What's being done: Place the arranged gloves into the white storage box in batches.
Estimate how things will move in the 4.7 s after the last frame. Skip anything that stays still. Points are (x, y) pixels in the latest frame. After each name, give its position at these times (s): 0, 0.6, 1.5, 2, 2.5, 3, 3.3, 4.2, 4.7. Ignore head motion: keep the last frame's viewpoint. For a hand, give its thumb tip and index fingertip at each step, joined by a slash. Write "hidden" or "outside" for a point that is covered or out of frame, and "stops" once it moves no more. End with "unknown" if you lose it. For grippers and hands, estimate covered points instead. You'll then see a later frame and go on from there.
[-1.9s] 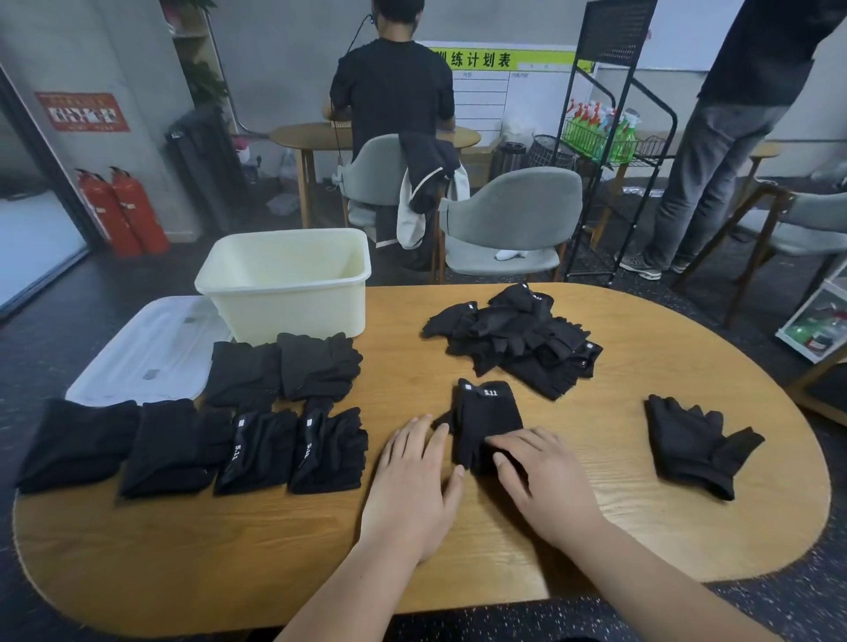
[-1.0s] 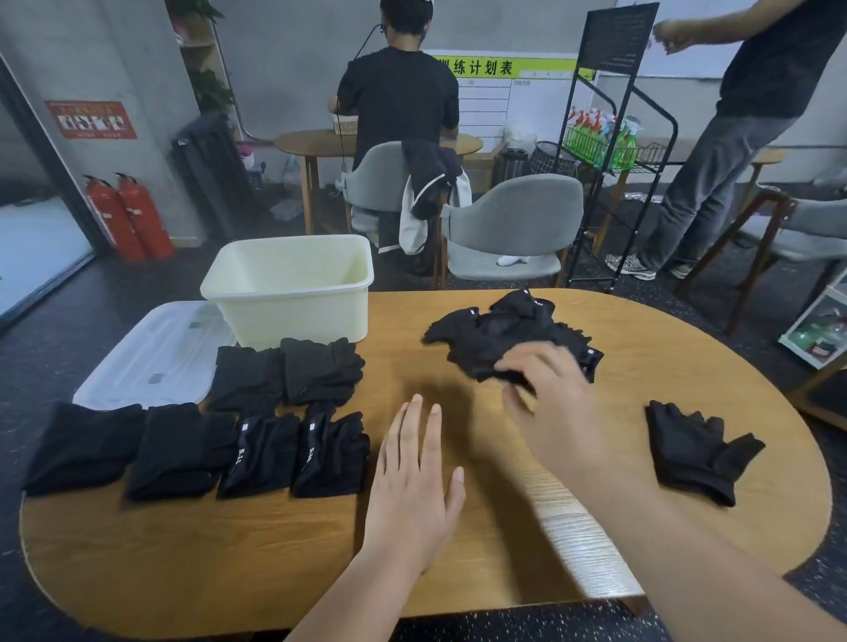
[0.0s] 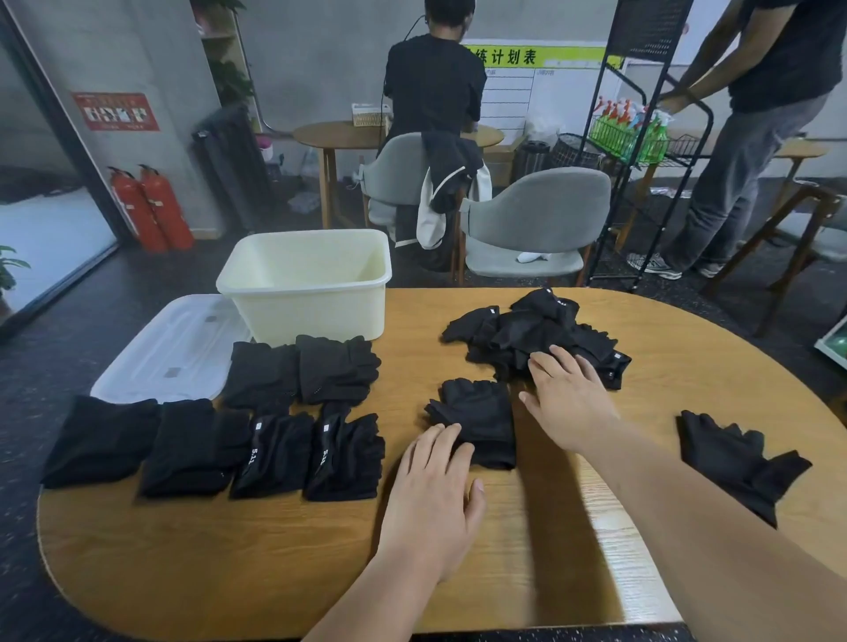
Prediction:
black fingerless glove: hidden (528, 358) (519, 410) (552, 457) (569, 477) (563, 459) (562, 465) (556, 460) (563, 451)
left hand: (476, 476)/(467, 443) (482, 476)/(473, 437) (479, 473)/(469, 438) (478, 477)/(471, 442) (472, 530)/(465, 480) (482, 533)/(475, 475) (477, 533)/(471, 472) (470, 536)/(465, 485) (470, 533)/(464, 482)
right hand: (523, 389)/(533, 357) (519, 393)/(530, 358) (547, 441)/(531, 421) (556, 504)/(547, 468) (549, 500)/(543, 460) (510, 462)/(533, 422) (542, 483)/(545, 448) (580, 503)/(599, 500) (590, 441)/(590, 428)

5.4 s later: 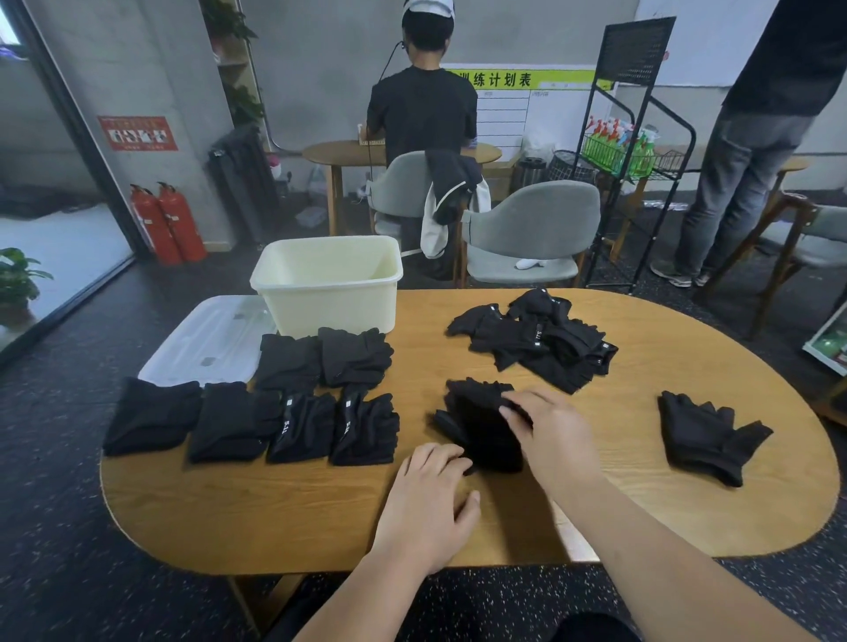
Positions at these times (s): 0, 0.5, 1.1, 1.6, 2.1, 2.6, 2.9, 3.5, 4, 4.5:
black fingerless glove: (466, 434) (466, 434) (466, 434) (466, 434) (466, 434) (477, 444) (483, 461) (483, 452) (489, 460) (491, 470)
black fingerless glove: (484, 410) (478, 419) (478, 418) (481, 415) (479, 420) (487, 439) (487, 455) (487, 446) (489, 455) (490, 467)
right hand: (509, 409)/(511, 394) (495, 456)/(488, 434) (497, 471)/(487, 450) (480, 427)/(480, 406) (458, 416)/(459, 385) (462, 443)/(468, 403) (512, 435)/(498, 416) (513, 499)/(509, 471) (531, 471)/(521, 452) (523, 456)/(520, 450)

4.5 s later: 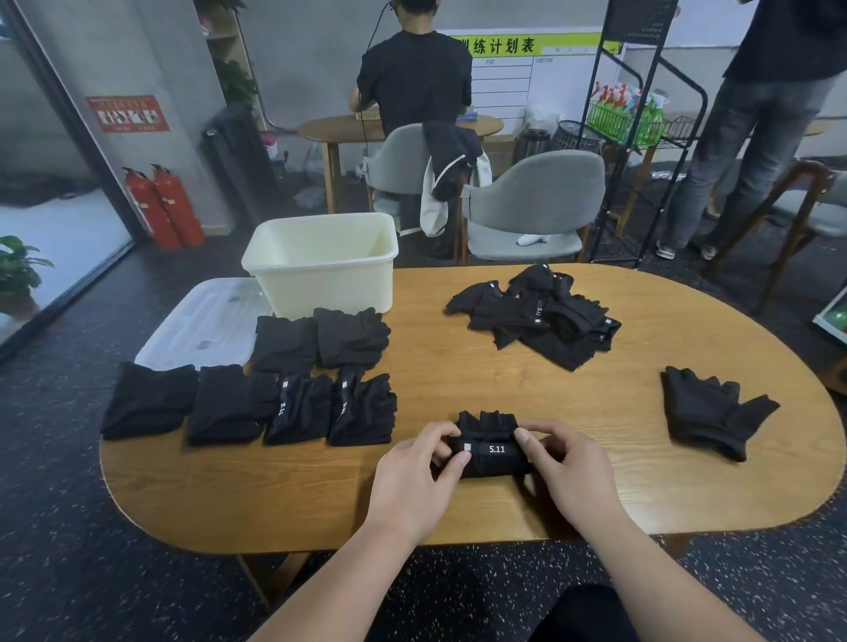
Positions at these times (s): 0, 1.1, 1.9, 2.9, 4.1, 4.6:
black fingerless glove: (487, 447) (482, 443) (474, 449) (466, 434) (410, 336) (410, 339)
black fingerless glove: (487, 445) (483, 441) (477, 447) (469, 432) (413, 336) (412, 339)
left hand: (465, 452)/(459, 431) (488, 474)/(482, 426) (473, 463)/(468, 434) (450, 459)/(449, 411) (400, 424)/(387, 394) (397, 426)/(385, 398)
right hand: (521, 433)/(518, 427) (498, 457)/(495, 412) (496, 469)/(498, 463) (465, 499)/(468, 445) (402, 369)/(410, 335) (410, 368)/(410, 329)

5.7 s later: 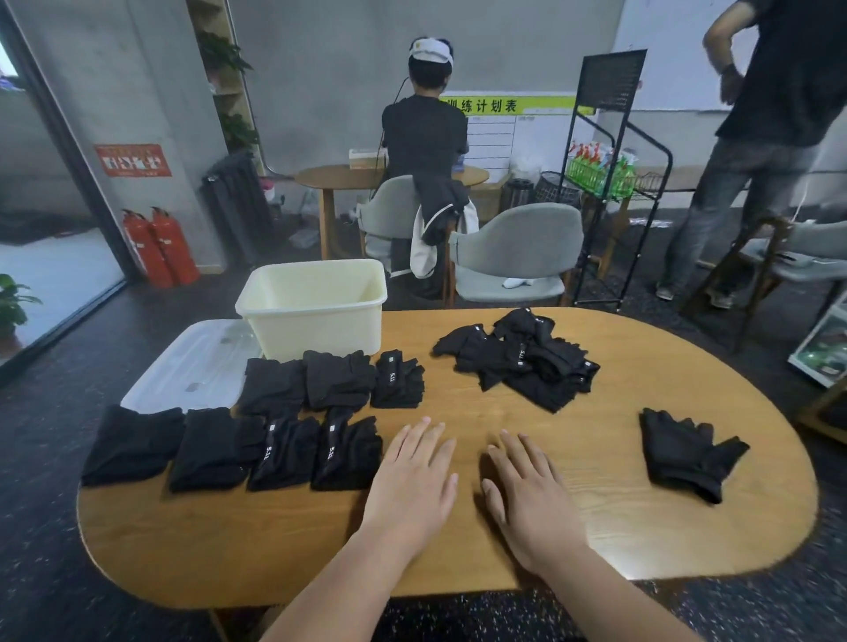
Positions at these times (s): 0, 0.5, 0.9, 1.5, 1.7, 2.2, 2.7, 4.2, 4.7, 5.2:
black fingerless glove: (556, 357) (556, 357) (556, 356) (485, 423) (475, 425) (470, 420) (470, 420) (460, 455) stops
black fingerless glove: (492, 353) (492, 353) (492, 353) (492, 353) (492, 353) (495, 354) (513, 376) (544, 453) (544, 447) (538, 448)
left hand: (459, 466)/(451, 425) (482, 462)/(468, 427) (483, 463)/(467, 428) (478, 464)/(466, 423) (485, 470)/(480, 440) (481, 463)/(473, 436) (478, 462)/(468, 435) (481, 466)/(470, 429) (481, 461)/(470, 421) (457, 497)/(450, 461)
right hand: (487, 477)/(492, 446) (522, 419)/(532, 395) (544, 375)/(560, 360) (503, 470)/(497, 460) (511, 452)/(506, 445) (522, 387)/(523, 366) (541, 383)/(543, 380) (520, 506)/(518, 477) (543, 494)/(532, 463) (564, 482)/(577, 468)

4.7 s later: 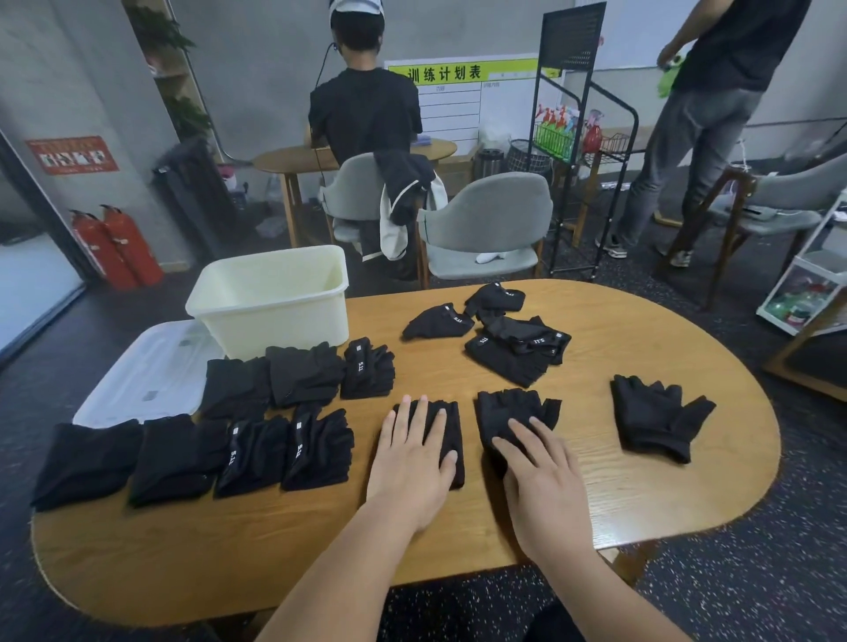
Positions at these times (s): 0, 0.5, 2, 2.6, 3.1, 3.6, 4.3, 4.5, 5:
black fingerless glove: (515, 424) (508, 428) (499, 427) (440, 423) (451, 390) (436, 426) (431, 424) (431, 427) (435, 436)
left hand: (451, 445)/(439, 405) (426, 484)/(420, 448) (428, 498)/(428, 458) (431, 504)/(430, 468) (430, 502)/(431, 468) (429, 502)/(426, 465) (429, 499)/(426, 458) (428, 497)/(425, 458) (418, 491)/(409, 457)
right hand: (514, 472)/(502, 442) (534, 458)/(547, 442) (521, 434)/(531, 417) (447, 463)/(437, 427) (479, 406)/(475, 395) (468, 485)/(452, 453) (440, 425)/(428, 403) (422, 418)/(415, 387) (411, 433)/(410, 398)

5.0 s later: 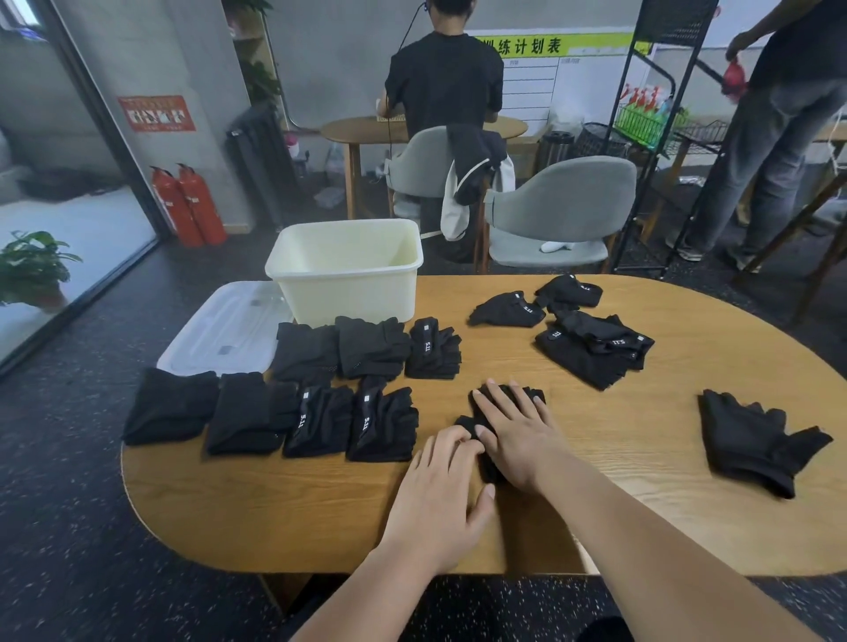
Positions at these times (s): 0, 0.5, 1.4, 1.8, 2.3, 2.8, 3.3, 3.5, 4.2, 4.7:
black fingerless glove: (498, 437) (503, 460) (515, 453) (512, 451) (515, 455) (517, 468) (517, 475) (513, 470) (508, 454) (507, 459)
black fingerless glove: (508, 429) (508, 452) (513, 444) (510, 442) (515, 448) (515, 463) (516, 469) (512, 464) (508, 449) (507, 452)
left hand: (489, 483)/(479, 446) (484, 480)/(477, 447) (497, 483)/(494, 451) (486, 482)/(496, 448) (496, 496)/(495, 453) (491, 470)/(476, 469) (491, 471)/(494, 456) (485, 472)/(485, 457) (518, 505)/(500, 436) (510, 495)/(495, 441)
right hand: (479, 421)/(479, 385) (503, 439)/(504, 396) (532, 492)/(523, 450) (535, 500)/(537, 476) (551, 487)/(550, 472) (546, 488)/(547, 457) (542, 489)/(551, 460) (537, 489)/(533, 448) (521, 494)/(526, 434) (524, 486)/(521, 440)

